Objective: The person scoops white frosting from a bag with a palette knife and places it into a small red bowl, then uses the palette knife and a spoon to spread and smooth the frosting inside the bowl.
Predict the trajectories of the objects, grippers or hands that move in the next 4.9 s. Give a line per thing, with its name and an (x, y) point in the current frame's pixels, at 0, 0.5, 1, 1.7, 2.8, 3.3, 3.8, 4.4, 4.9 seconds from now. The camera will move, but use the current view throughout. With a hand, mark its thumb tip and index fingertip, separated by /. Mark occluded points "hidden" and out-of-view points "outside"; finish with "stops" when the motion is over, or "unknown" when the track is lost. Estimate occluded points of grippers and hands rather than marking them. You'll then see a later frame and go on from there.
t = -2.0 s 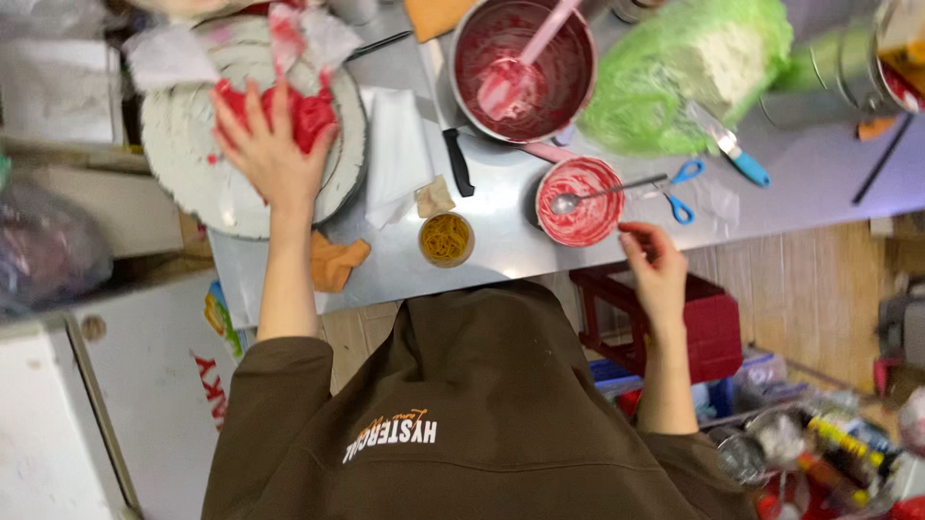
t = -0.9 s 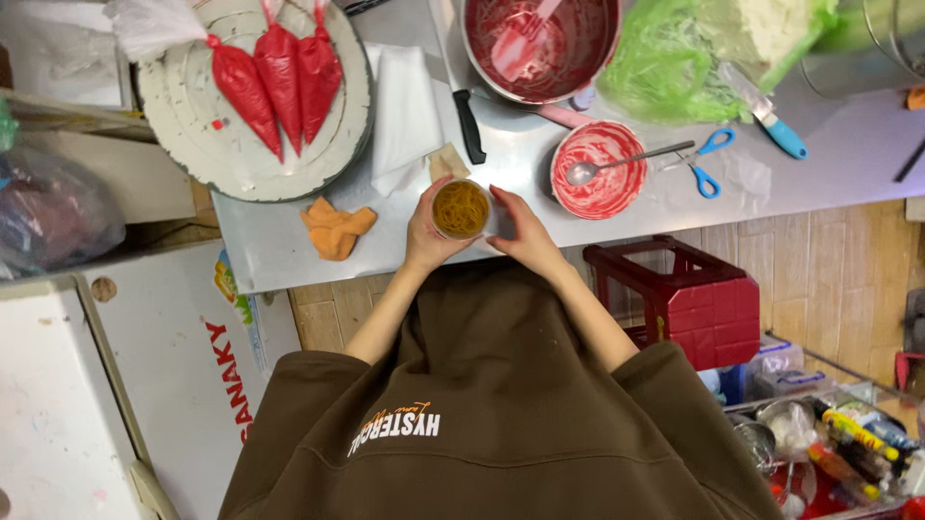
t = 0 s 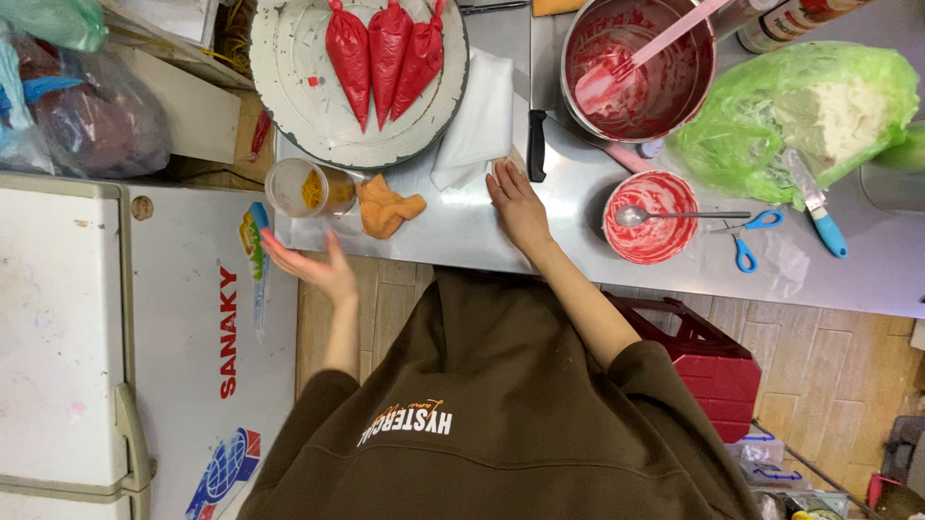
crumpled beige tissue: (513, 160) (505, 219) (452, 77) outside hidden hidden hidden hidden hidden
small pale bottle cap: (650, 147) (650, 147) (650, 147) (650, 147) (897, 24) outside hidden hidden outside
small red bowl: (650, 217) (650, 217) (650, 217) (650, 217) (650, 217) (650, 217) (650, 217) (633, 234) (586, 289)
smeared clear plastic scrap: hidden hidden hidden (702, 236) (702, 236) (702, 236) (702, 236) (686, 239) (673, 242)
left hand: (342, 227)/(265, 230) (498, 226)/(501, 211) outside (492, 202)/(496, 185) (471, 289)/(481, 277) (508, 270)/(515, 260) (521, 255)/(528, 248) (525, 216)/(555, 205) (468, 266)/(490, 244)
right hand: (500, 201)/(488, 176) (517, 224)/(527, 194) (536, 238)/(542, 207) (714, 276)/(710, 264) (835, 57)/(869, 16) outside unknown

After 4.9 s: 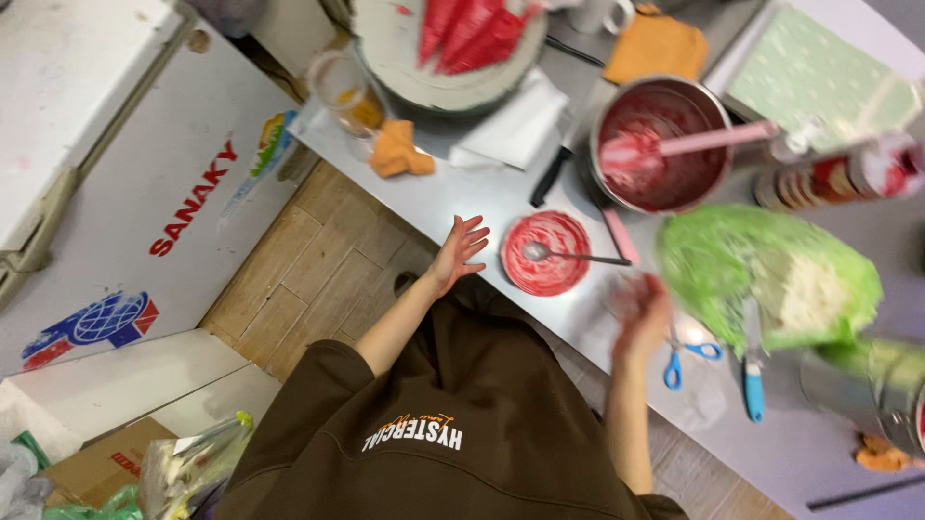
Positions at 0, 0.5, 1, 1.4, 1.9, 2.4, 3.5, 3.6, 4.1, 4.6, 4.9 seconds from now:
red piping bag: (437, 25) (437, 25) (487, 36) (430, 77) (229, 67) outside (35, 36) outside outside (83, 75) (202, 43)
red piping bag: (465, 32) (465, 32) (524, 37) (487, 85) (473, 66) (509, 48) (155, 28) (109, 35) (41, 84) (121, 55) (264, 45)
red piping bag: (491, 42) (491, 42) (527, 42) (497, 67) (497, 53) (524, 55) (159, 29) (110, 34) (31, 58) (94, 37) (267, 48)
smeared clear plastic scrap: (630, 300) (646, 341) stops
left hand: (453, 218)/(480, 218) (340, 237)/(365, 229) (288, 242)/(315, 236) (316, 170)/(337, 150) (265, 68)/(307, 94) (194, 15)/outside (27, 43)/outside outside outside (133, 91)/(117, 51) (235, 50)/(262, 31)
right hand: (664, 292)/(646, 273) (491, 70)/(555, 35) (517, 59)/(544, 44) (510, 94)/(527, 78) (482, 78)/(547, 41) (563, 57)/(567, 30) (209, 4)/outside (155, 2)/outside (38, 14)/(15, 5) (54, 72)/outside (196, 93)/(242, 29)

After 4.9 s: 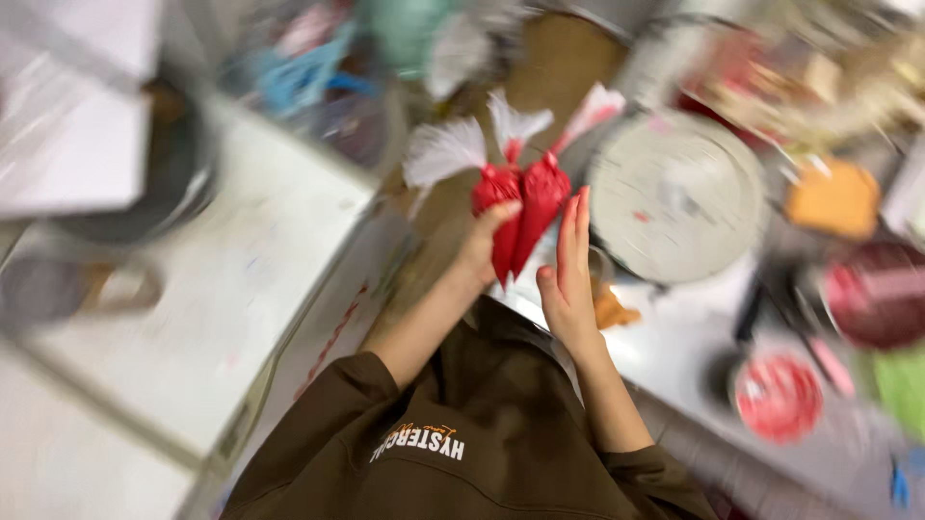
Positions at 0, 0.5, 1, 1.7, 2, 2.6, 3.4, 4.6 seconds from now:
red piping bag: (497, 202) (659, 166) (650, 133) (640, 157) stops
red piping bag: (515, 188) (673, 193) (665, 170) (652, 171) stops
red piping bag: (542, 199) (702, 213) (715, 194) stops
small red bowl: (776, 396) (776, 396) (776, 396) (776, 396) (778, 403) (743, 384) stops
green plastic bag of white frosting: (902, 387) (902, 387) (902, 387) (902, 387) (902, 387) outside outside (842, 374)
left hand: (517, 204)/(524, 180) (689, 221)/(706, 151) (690, 206)/(713, 149) (696, 325)/(681, 325) (790, 387)/(790, 372) (877, 455)/(875, 451) outside (879, 315)/(868, 309)
right hand: (540, 265)/(575, 203) (665, 430)/(692, 408) (813, 485)/(809, 463) (837, 462)/(826, 446) outside outside outside outside

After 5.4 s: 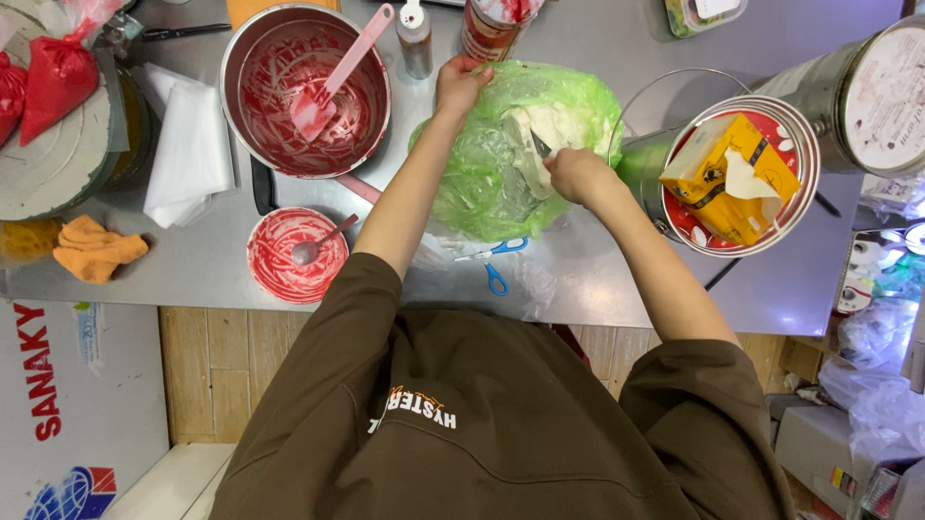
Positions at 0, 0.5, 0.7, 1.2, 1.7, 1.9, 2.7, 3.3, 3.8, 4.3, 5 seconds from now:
blue-handled palette knife: (548, 155) (554, 170) (553, 165) (556, 182) (556, 192) (553, 190) (541, 206) (504, 199) (524, 214) (486, 214) (490, 204)
green plastic bag of white frosting: (517, 150) (525, 151) (521, 152) (518, 149) (517, 159) (517, 162) (508, 166) (503, 174) (505, 166) (507, 158) (510, 157)
dollop of white frosting: hidden hidden hidden hidden hidden hidden (468, 162) (460, 159) (447, 176) stops
left hand: (490, 70)/(481, 70) (484, 73)/(473, 70) (483, 76)/(471, 71) (481, 68)/(471, 63) (481, 71)/(473, 82) (476, 75)/(473, 78) (475, 78)/(462, 97) (438, 215)/(420, 180) (415, 209)/(410, 201) (421, 160)/(427, 134) (436, 142)/(438, 101)
right hand: (546, 163)/(561, 174) (553, 177)/(575, 181) (554, 170)/(574, 174) (560, 190)/(581, 200) (557, 201)/(576, 210) (556, 201)/(565, 208) (543, 211)/(558, 224) (506, 197)/(517, 211) (533, 221)/(532, 241) (495, 203)/(495, 229) (495, 204)/(494, 227)

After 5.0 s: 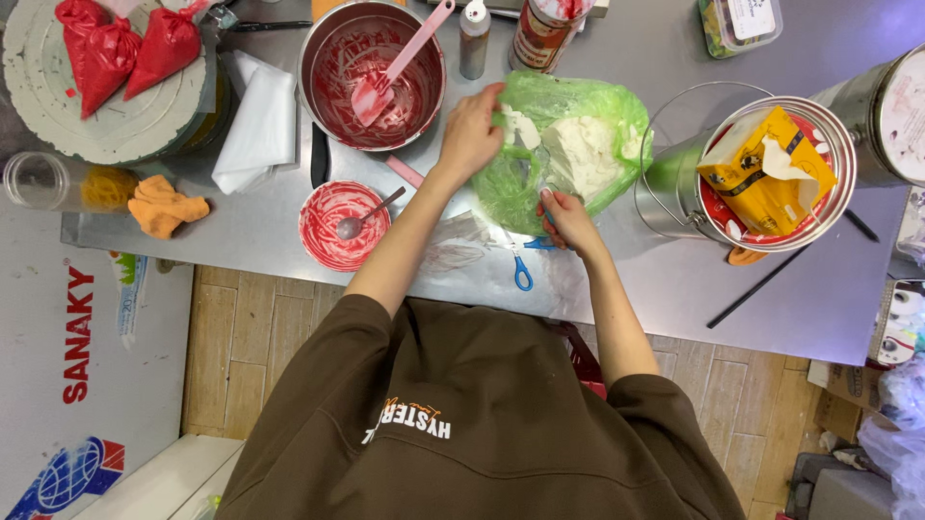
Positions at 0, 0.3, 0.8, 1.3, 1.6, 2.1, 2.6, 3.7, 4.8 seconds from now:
blue-handled palette knife: (543, 188) (544, 199) (540, 214) (545, 213) (567, 186) (557, 134) (577, 192) (612, 243) (445, 290)
dollop of white frosting: (520, 130) (520, 130) (520, 130) (520, 130) (520, 130) (526, 138) (540, 147) (578, 215) (352, 272)
left hand: (494, 129)/(501, 90) (493, 147)/(510, 108) (471, 149)/(497, 118) (475, 170)/(482, 133) (473, 192)/(468, 123) (477, 188)/(466, 122) (478, 186)/(487, 128) (530, 139)/(518, 125) (324, 326)/(320, 312)
right hand: (544, 192)/(541, 215) (545, 200)/(540, 221) (544, 219)/(540, 241) (551, 219)/(548, 240) (571, 197)/(583, 210) (562, 144)/(578, 135) (576, 204)/(590, 214) (621, 255)/(636, 280) (461, 311)/(459, 296)

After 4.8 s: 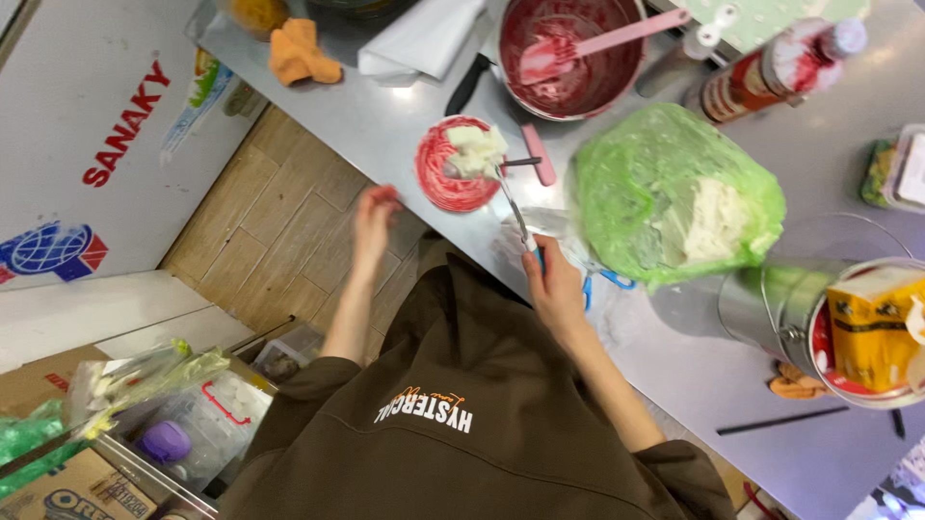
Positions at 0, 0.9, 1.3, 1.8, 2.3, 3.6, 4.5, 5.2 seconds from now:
metal spoon: (512, 163) (512, 163) (496, 121) (456, 136) (468, 119) (460, 118) (494, 155) (494, 155)
blue-handled palette knife: (522, 228) (422, 165) (406, 158) (424, 148) (444, 170) (407, 146) (588, 245) (682, 263)
dollop of white frosting: (474, 150) (467, 124) (447, 126) (466, 113) (468, 93) (455, 115) stops
left hand: (388, 199)/(391, 186) (409, 208)/(400, 231) (395, 189)/(409, 209) (418, 174)/(433, 190) (421, 204)/(435, 215) (388, 174)/(386, 195) (548, 270)/(542, 268) (589, 300)/(586, 301)
right hand: (526, 255)/(530, 242) (539, 140)/(552, 133) (505, 154)/(503, 144) (460, 180)/(455, 159) (465, 164)/(463, 145) (466, 157)/(464, 141) (569, 261)/(561, 244) (678, 280)/(686, 288)

